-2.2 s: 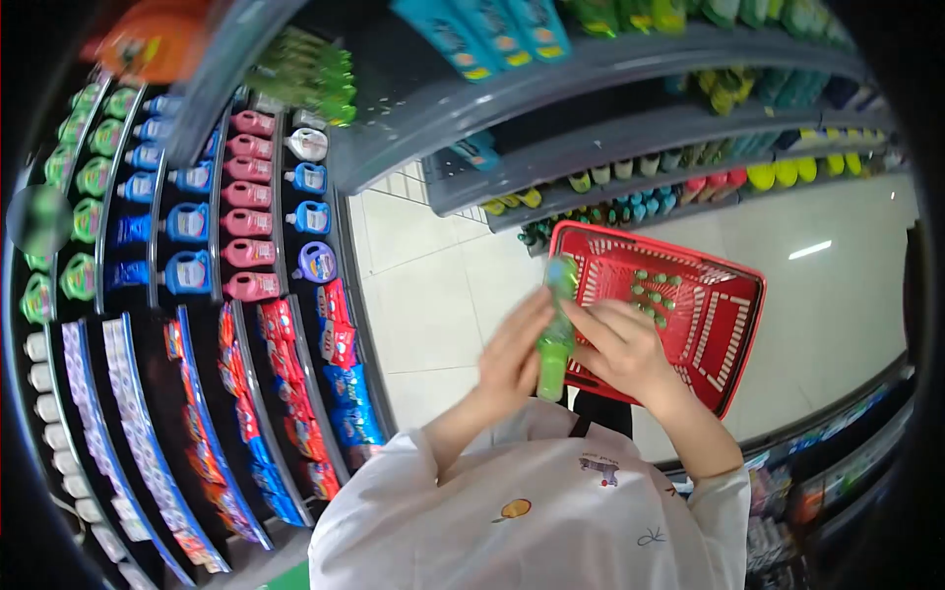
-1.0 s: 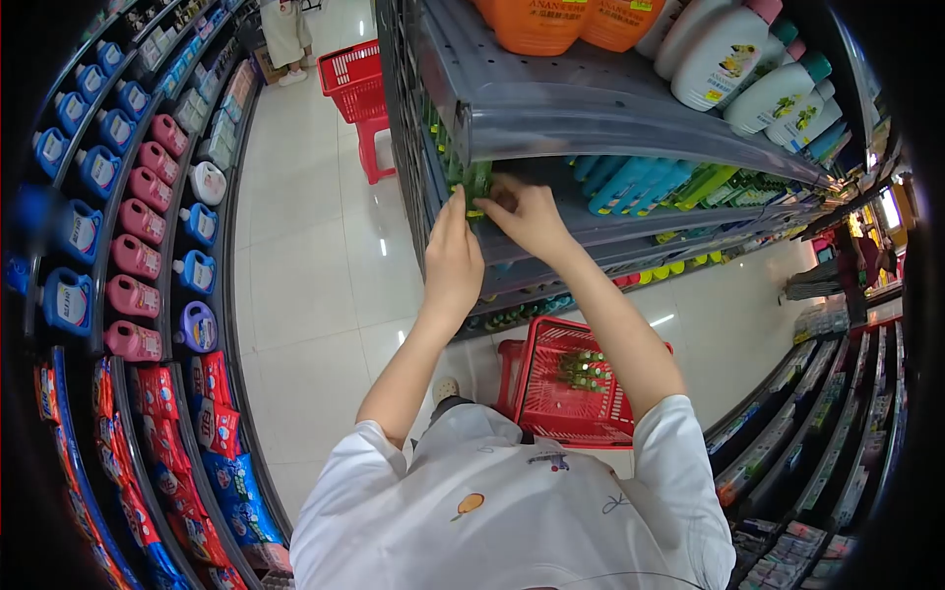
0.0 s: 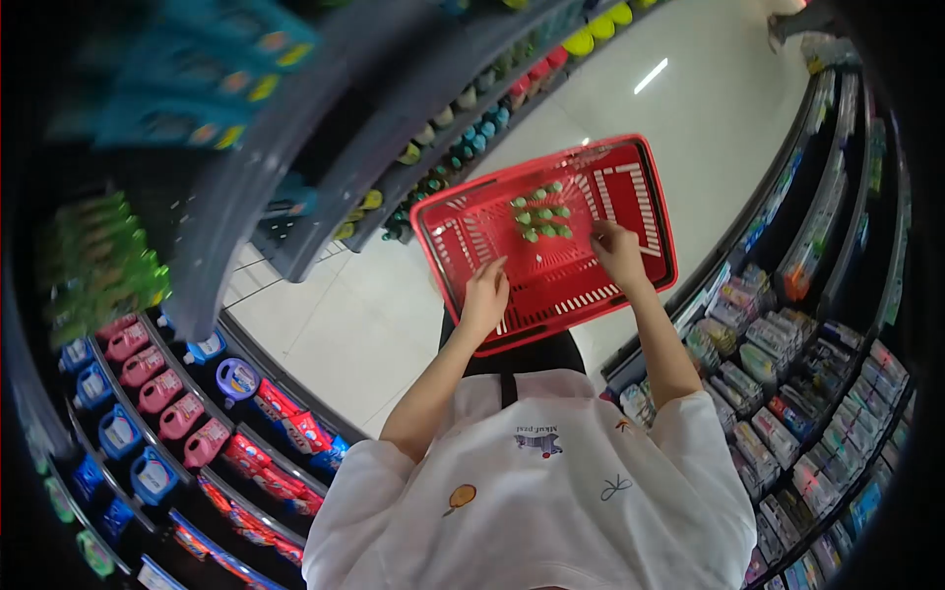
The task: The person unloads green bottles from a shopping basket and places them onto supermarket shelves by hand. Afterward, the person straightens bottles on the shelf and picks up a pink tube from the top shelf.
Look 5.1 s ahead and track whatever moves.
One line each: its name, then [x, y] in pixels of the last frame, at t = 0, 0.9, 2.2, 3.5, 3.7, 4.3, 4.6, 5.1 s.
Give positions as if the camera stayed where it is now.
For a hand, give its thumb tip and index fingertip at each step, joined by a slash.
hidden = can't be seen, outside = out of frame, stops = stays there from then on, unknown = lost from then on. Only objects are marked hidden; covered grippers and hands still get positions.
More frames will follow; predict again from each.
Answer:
green spray bottle: [532, 235] [526, 255] [128, 318] [123, 333] stops
green spray bottle: [564, 230] [564, 230] hidden [565, 237] [594, 255] [218, 342] [124, 184] hidden
left hand: [501, 275]/[502, 255] [521, 262]/[521, 247] [175, 337]/[139, 323] [563, 259]/[555, 237] [578, 276]/[573, 251] [192, 345]/[130, 351] [130, 230]/[107, 229] [115, 169]/[114, 155]
right hand: [588, 238]/[590, 223] [523, 261]/[523, 242] [155, 331]/[144, 305] [565, 240]/[559, 228] [590, 262]/[583, 247] [198, 354]/[130, 371] [116, 229]/[113, 200] [124, 120]/[125, 98]

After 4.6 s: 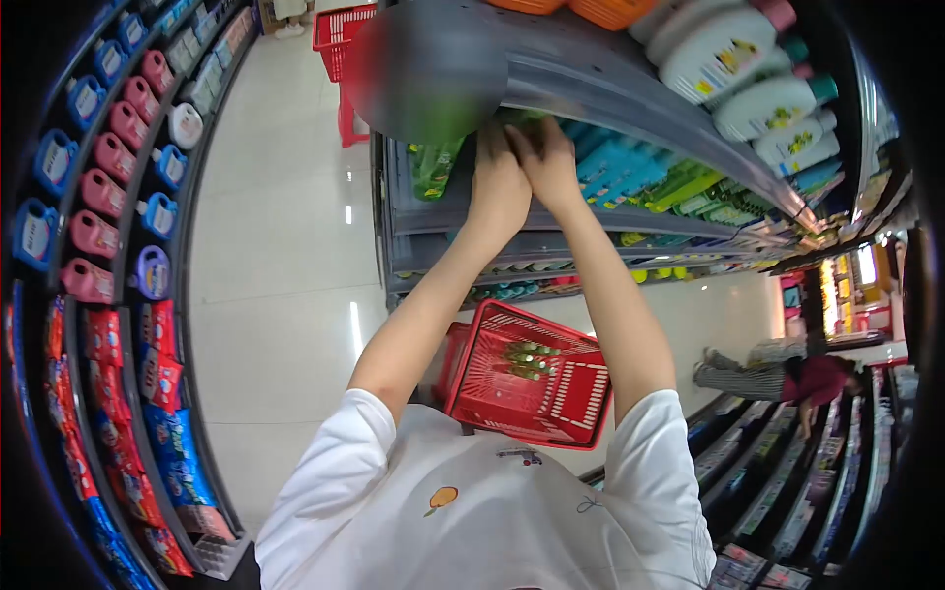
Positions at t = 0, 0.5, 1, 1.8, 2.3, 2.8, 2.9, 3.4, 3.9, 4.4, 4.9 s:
green spray bottle: [533, 373] [533, 373] [533, 373] [533, 373] [533, 373] [533, 373] [533, 373] [533, 373] [568, 395] [545, 223] hidden
left hand: [520, 150]/[497, 116] [507, 99]/[501, 87] [503, 99]/[497, 90] [535, 197]/[533, 174] [440, 220]/[422, 187] [469, 249]/[463, 215] [506, 296]/[509, 270] [510, 379]/[514, 366] [549, 402]/[564, 380] [530, 203]/[527, 168] [508, 124]/[494, 92]
right hand: [511, 132]/[519, 121] [502, 75]/[507, 64] [503, 88]/[506, 80] [498, 145]/[498, 129] [446, 198]/[451, 181] [546, 256]/[559, 232] [582, 306]/[594, 287] [522, 383]/[531, 370] [562, 408]/[567, 387] [552, 205]/[566, 173] [448, 84]/[458, 66]

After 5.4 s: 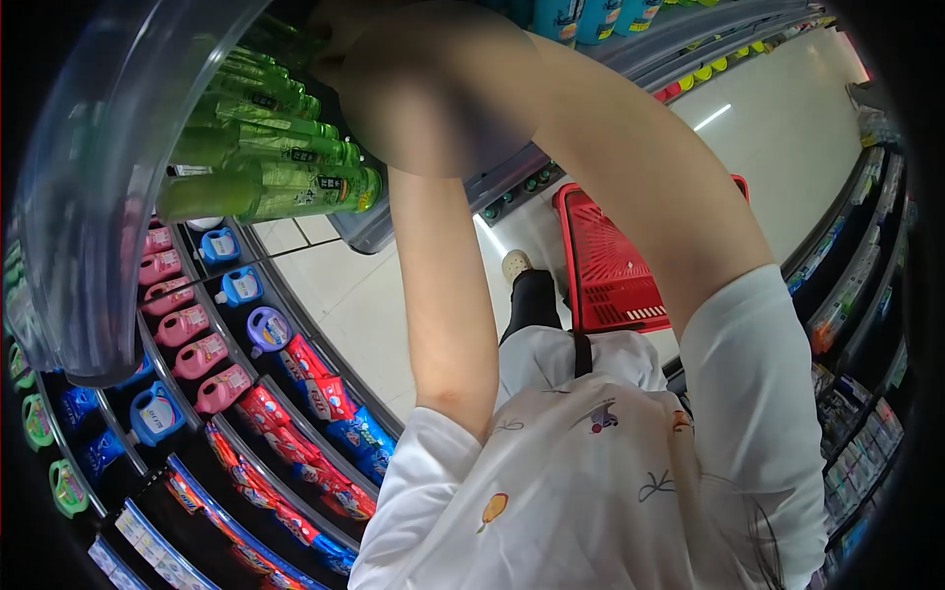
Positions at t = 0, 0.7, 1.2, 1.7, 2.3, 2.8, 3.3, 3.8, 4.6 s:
green spray bottle: [657, 223] [657, 223] [657, 223] [657, 223] hidden hidden hidden hidden [678, 249]
left hand: [378, 27]/[356, 10] [659, 282]/[659, 233] [653, 250]/[643, 235] [699, 290]/[700, 266] [438, 126]/[373, 85] [366, 63]/[318, 45] [376, 71]/[330, 41] [632, 286]/[637, 252] [663, 260]/[663, 243]
right hand: [315, 57]/[311, 37] [688, 217]/[692, 194] [665, 236]/[665, 216] [712, 292]/[711, 270] [417, 102]/[387, 45] [322, 63]/[305, 27] [325, 65]/[323, 46] [687, 263]/[696, 237] [678, 257]/[675, 243]

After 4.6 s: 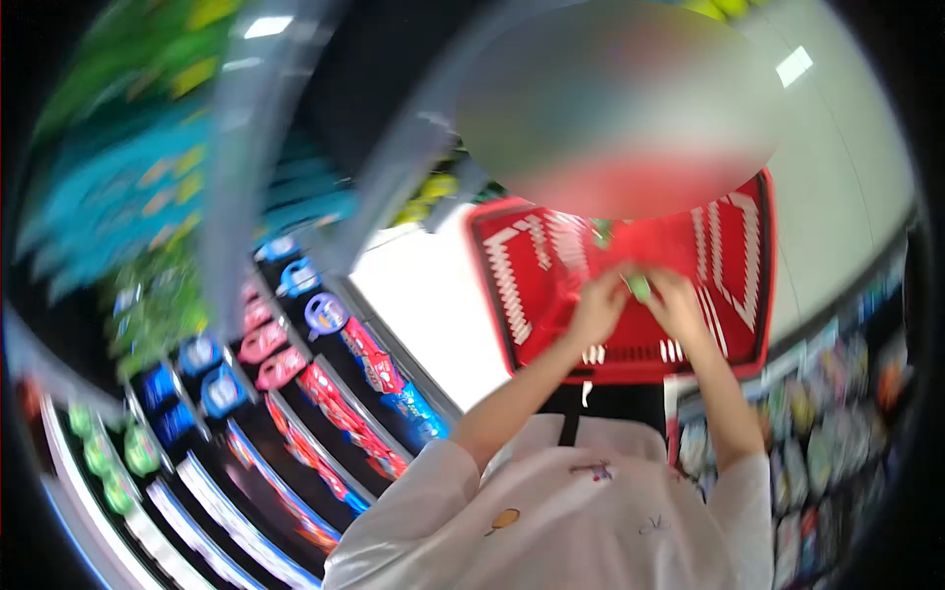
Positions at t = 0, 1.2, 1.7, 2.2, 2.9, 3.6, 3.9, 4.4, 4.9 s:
green spray bottle: [602, 240] [602, 240] [602, 240] [602, 240] [536, 325] [144, 303] [157, 293] [161, 293] [147, 305]
left hand: [625, 295]/[630, 269] [176, 283]/[165, 260] [196, 328]/[166, 283] [571, 282]/[571, 249] [525, 334]/[519, 303] [187, 322]/[171, 297] [172, 318]/[164, 285] [183, 302]/[175, 273] [174, 308]/[165, 277]
right hand: [645, 293]/[641, 272] [159, 264]/[159, 238] [173, 292]/[155, 273] [611, 283]/[626, 259] [567, 324]/[548, 291] [170, 302]/[165, 281] [179, 272]/[176, 245] [189, 268]/[179, 240] [187, 271]/[181, 251]

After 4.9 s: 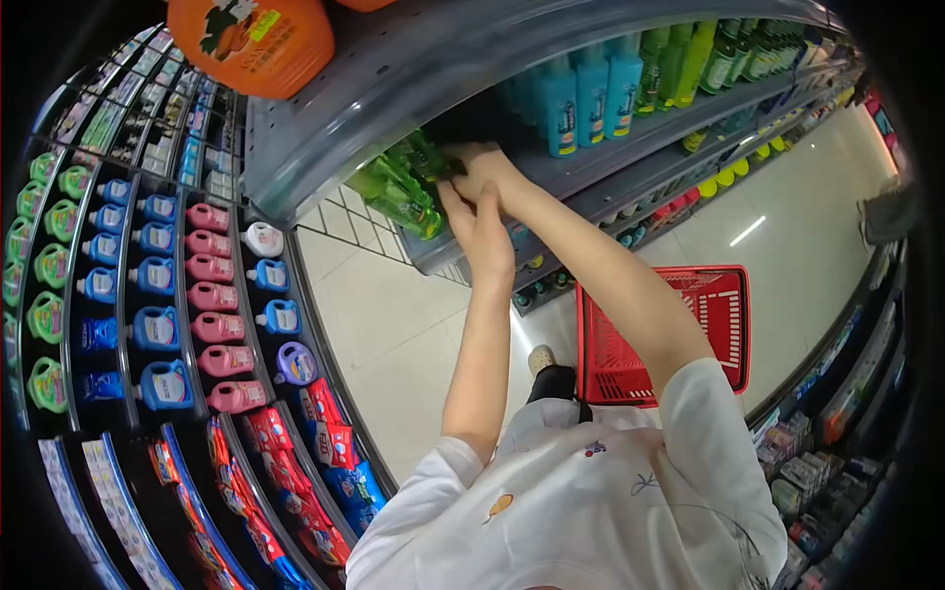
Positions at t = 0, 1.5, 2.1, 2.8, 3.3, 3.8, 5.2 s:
green spray bottle: [646, 300] [646, 300] [648, 320] [615, 341] [442, 163] [435, 154] [433, 158]
left hand: [489, 183]/[454, 158] [647, 304]/[641, 293] [638, 323]/[637, 318] [587, 338]/[586, 306] [494, 248]/[438, 201] [497, 224]/[439, 183] [505, 224]/[442, 194]
right hand: [447, 176]/[440, 158] [679, 333]/[683, 323] [641, 323]/[644, 312] [611, 346]/[596, 301] [436, 181]/[458, 151] [446, 177]/[464, 156] [445, 186]/[449, 161]

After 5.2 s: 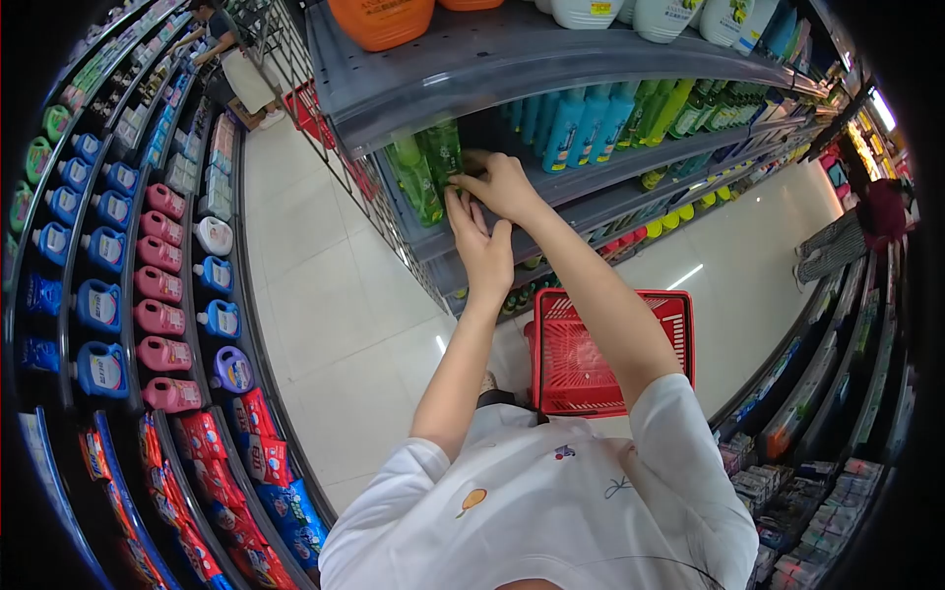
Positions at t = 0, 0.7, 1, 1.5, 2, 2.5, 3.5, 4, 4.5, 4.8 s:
green spray bottle: [612, 319] [612, 319] [612, 319] [607, 329] [628, 279] [565, 191] [480, 160] [454, 160] hidden hidden
left hand: [504, 219]/[447, 188] [592, 347]/[597, 321] [595, 334]/[593, 318] [603, 338]/[598, 328] [602, 316]/[600, 285] [524, 248]/[505, 205] [497, 238]/[460, 197] [491, 234]/[456, 198] [577, 300]/[574, 271] [603, 352]/[602, 338]
right hand: [454, 179]/[458, 160] [627, 337]/[633, 331] [610, 340]/[612, 338] [602, 336]/[605, 326] [624, 305]/[630, 279] [536, 232]/[537, 208] [482, 188]/[486, 165] [465, 183]/[471, 162] [585, 295]/[592, 278] [630, 358]/[637, 353]

